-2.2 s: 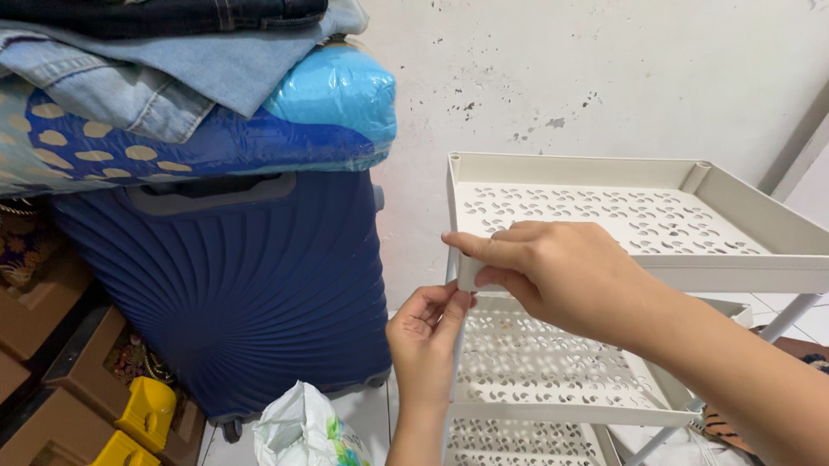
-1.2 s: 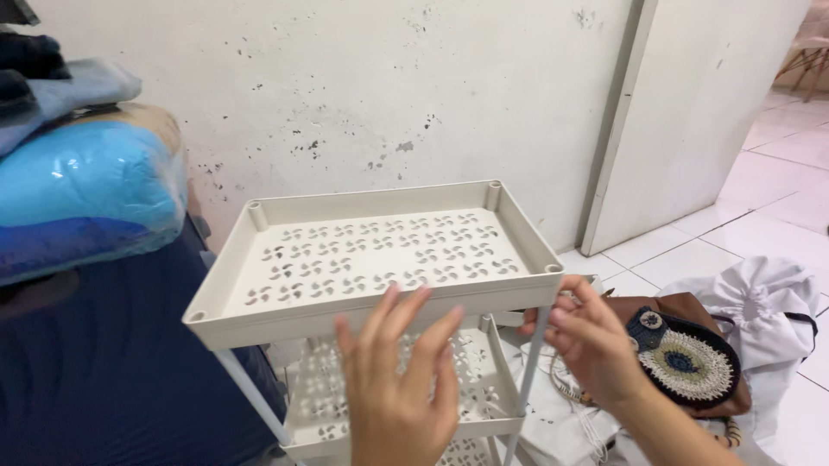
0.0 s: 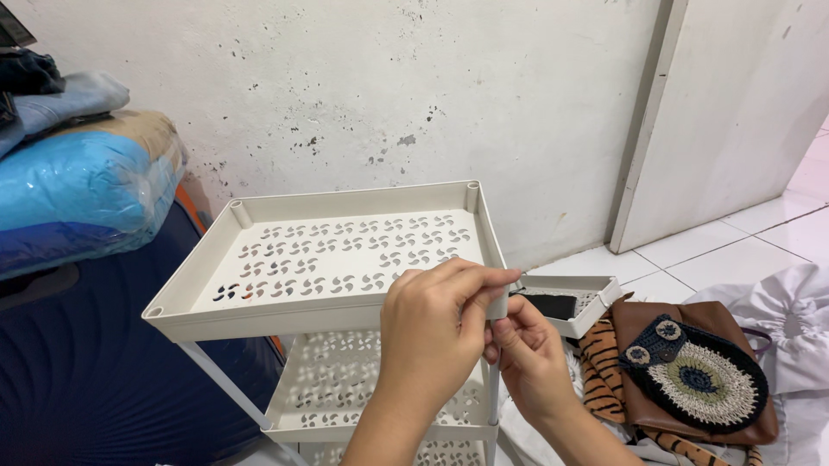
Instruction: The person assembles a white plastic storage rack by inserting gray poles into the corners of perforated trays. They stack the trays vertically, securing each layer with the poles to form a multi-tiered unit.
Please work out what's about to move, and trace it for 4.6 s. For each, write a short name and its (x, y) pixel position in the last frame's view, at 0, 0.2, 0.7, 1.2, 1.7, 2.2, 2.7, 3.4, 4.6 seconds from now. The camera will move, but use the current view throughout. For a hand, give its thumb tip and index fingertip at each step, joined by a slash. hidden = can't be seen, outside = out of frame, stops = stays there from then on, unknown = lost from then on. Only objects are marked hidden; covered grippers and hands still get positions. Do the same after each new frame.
white tiered plastic storage rack: (343, 291) (340, 296) (345, 291) (345, 295) (357, 300) (324, 296) (315, 312) (320, 296) (340, 282)
left hand: (491, 290)/(511, 281) (486, 286)/(506, 278) (486, 291)/(509, 280) (488, 299)/(516, 288) (508, 324)/(508, 316) (425, 337)/(392, 323) (460, 288)/(447, 289) (448, 296)/(440, 289) (446, 302)/(446, 291)
right hand: (504, 320)/(491, 316) (510, 321)/(499, 325) (505, 322)/(501, 322) (516, 317)/(510, 326) (528, 315)/(510, 317) (477, 317)/(454, 322) (468, 320)/(448, 333) (466, 320)/(448, 329) (458, 327)/(439, 325)

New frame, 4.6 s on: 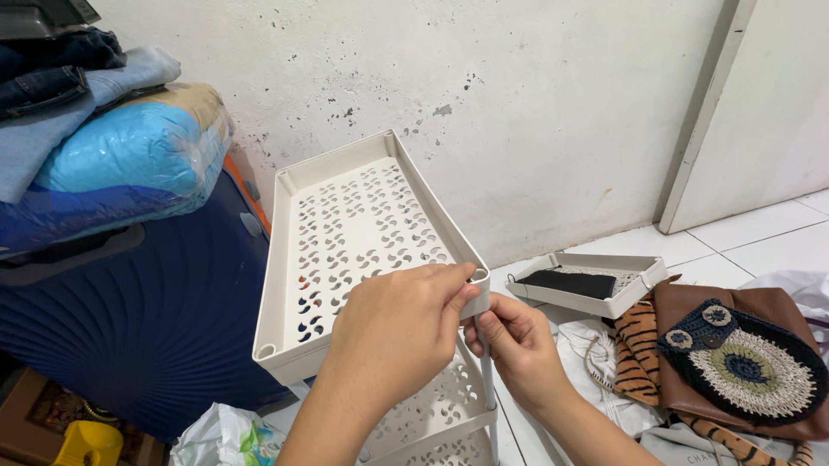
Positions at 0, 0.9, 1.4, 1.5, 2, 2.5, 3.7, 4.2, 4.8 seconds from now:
white tiered plastic storage rack: (360, 265) (352, 276) (334, 282) (330, 286) (333, 288) (318, 293) (394, 286) (354, 285) (354, 285)
left hand: (465, 294)/(467, 281) (255, 415)/(282, 389) (444, 226)/(435, 212) (457, 228)/(436, 235) (510, 226)/(503, 215) (514, 232)/(507, 222) (327, 300)/(335, 278) (480, 371)/(487, 354) (491, 379)/(476, 364)
right hand: (481, 315)/(462, 311) (505, 276)/(520, 239) (494, 264)/(483, 261) (514, 252)/(490, 266) (528, 240)/(518, 266) (525, 256)/(506, 270) (531, 280)/(557, 212) (624, 326)/(617, 316) (601, 334)/(596, 289)

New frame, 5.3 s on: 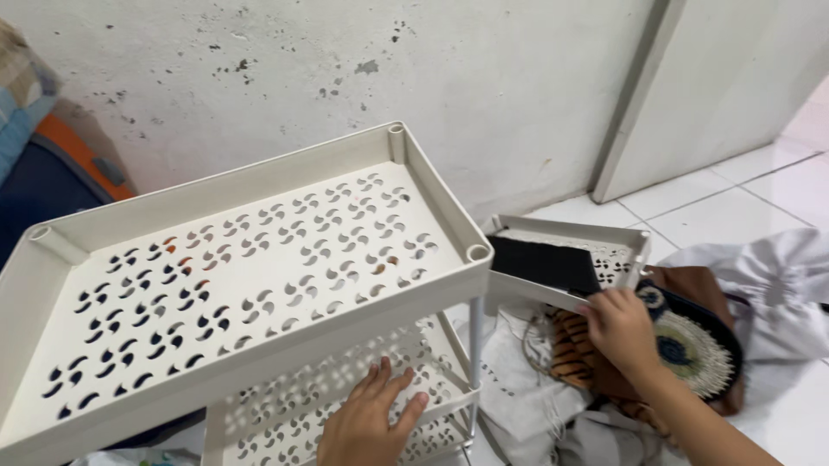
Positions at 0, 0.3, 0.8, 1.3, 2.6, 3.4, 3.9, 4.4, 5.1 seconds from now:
white tiered plastic storage rack: (246, 298) (246, 298) (246, 298) (246, 298) (246, 298) (246, 298) (246, 298) (246, 298) (451, 290)
white perforated tray: (566, 265) (613, 304) (640, 354) (592, 367) stops
black fabric pouch: (544, 265) (544, 265) (544, 265) (590, 364) (723, 284) (744, 303) (744, 303) hidden hidden
bunch of gray poles: hidden hidden (599, 410) (599, 410) (576, 405) (666, 336) (272, 115) (233, 301) hidden
left hand: (421, 397)/(405, 375) (430, 394)/(416, 369) (444, 413)/(428, 385) (449, 396)/(432, 361) (576, 425)/(591, 407) (696, 354)/(679, 342) (287, 39)/(186, 12) outside/(3, 326) outside/(49, 348)
right hand: (583, 309)/(593, 306) (684, 363)/(691, 355) (674, 415)/(710, 419) (658, 389)/(664, 341) (709, 352)/(720, 306) (672, 355)/(668, 312) (450, 232)/(446, 206) (345, 282)/(352, 263) outside

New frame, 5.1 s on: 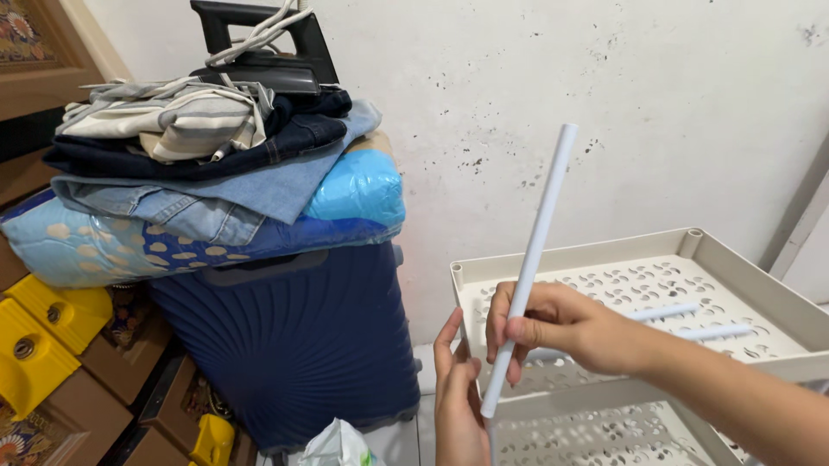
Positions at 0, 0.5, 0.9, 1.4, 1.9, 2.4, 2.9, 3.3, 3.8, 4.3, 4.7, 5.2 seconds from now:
white tiered plastic storage rack: (622, 343) (636, 337) (638, 335) (639, 337) (632, 346) (619, 356) (619, 362) (621, 364) (649, 345) (642, 353) (627, 354) (622, 368)
gray pole: (530, 269) (521, 247) (511, 252) (489, 259) (547, 201) (498, 191) (472, 192) (446, 210) (440, 187) stops
gray pole: hidden hidden hidden hidden hidden hidden hidden hidden (596, 405) (574, 274) (542, 260) (528, 277)
left hand: (470, 363)/(461, 310) (471, 364)/(461, 312) (471, 368)/(460, 315) (470, 356)/(467, 316) (480, 377)/(476, 322) (478, 358)/(438, 309) (484, 367)/(455, 310) (478, 363)/(454, 307) (486, 362)/(466, 306) (480, 347)/(462, 299) (475, 341)/(460, 296) (477, 341)/(450, 300)
right hand: (508, 325)/(506, 343) (493, 340)/(501, 352) (476, 363)/(487, 366) (472, 369)/(473, 369) (562, 224)/(528, 214) (504, 162)/(493, 190) (466, 192)/(464, 206) (438, 234)/(448, 236) (565, 414)/(544, 405) (550, 230)/(524, 231) (592, 141)/(563, 133) (564, 203)/(533, 206)

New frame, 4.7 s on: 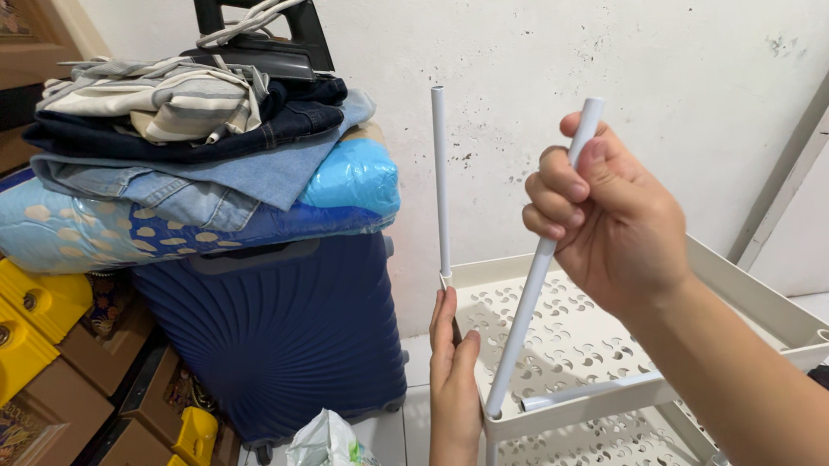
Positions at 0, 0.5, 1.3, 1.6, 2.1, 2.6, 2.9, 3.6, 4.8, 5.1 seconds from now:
white tiered plastic storage rack: (609, 349) (604, 362) (608, 352) (618, 345) (621, 338) (618, 331) (616, 325) (612, 325) (580, 313) (580, 313)
gray pole: (543, 256) (539, 272) (554, 251) (577, 291) (496, 163) (520, 224) (495, 264) (499, 272) (354, 294) (354, 294)
left hand: (469, 336)/(454, 291) (471, 336)/(444, 296) (469, 335)/(451, 292) (473, 334)/(456, 293) (473, 337)/(452, 292) (470, 331)/(453, 293) (470, 331)/(456, 298) (462, 332)/(455, 300) (549, 312)/(545, 295) (619, 362)/(564, 338)
right hand: (596, 139)/(568, 130) (577, 198)/(545, 201) (615, 140)/(612, 125) (581, 221)/(552, 188) (521, 244)/(508, 241) (498, 326)/(502, 337) (495, 390)/(495, 379) (490, 407)/(489, 395) (590, 399)/(579, 399) (673, 409)/(645, 404)

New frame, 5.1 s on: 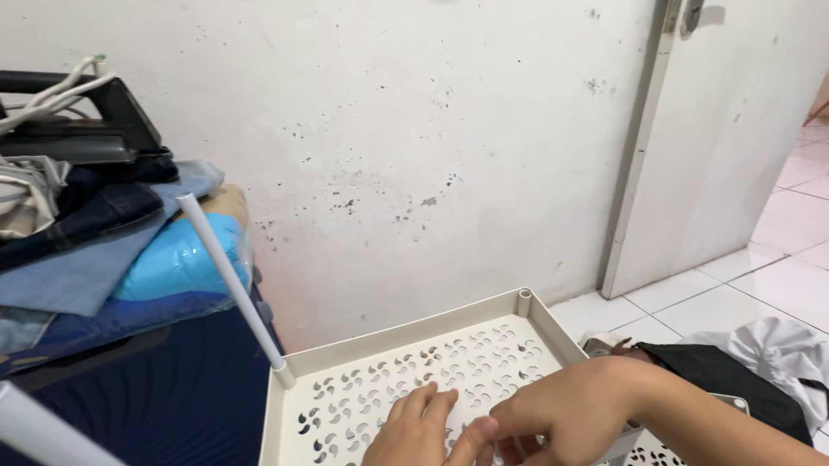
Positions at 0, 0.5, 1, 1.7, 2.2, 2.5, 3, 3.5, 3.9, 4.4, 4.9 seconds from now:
white tiered plastic storage rack: (427, 382) (434, 429) (421, 409) (413, 407) (410, 408) (419, 407) (414, 406) (423, 396) stops
gray pole: hidden (485, 391) (560, 207) (539, 222) (574, 218) (534, 224) (564, 219) (588, 235) (611, 220) (578, 224) (569, 222)
left hand: (487, 416)/(444, 391) (416, 443)/(398, 368) (574, 453)/(516, 416) (535, 462)/(521, 429) (533, 458)/(519, 429) (549, 460)/(512, 433) (534, 454)/(514, 429) (549, 439)/(507, 407) (551, 439)/(507, 411) stops
right hand: outside (560, 379)/(543, 382) (559, 229)/(546, 240) (535, 282)/(533, 280) (546, 273)/(539, 276) (525, 277)/(520, 279) (535, 305)/(538, 295) (579, 260)/(574, 228) (630, 189)/(609, 214) (588, 187)/(573, 215) (571, 186)/(566, 215)

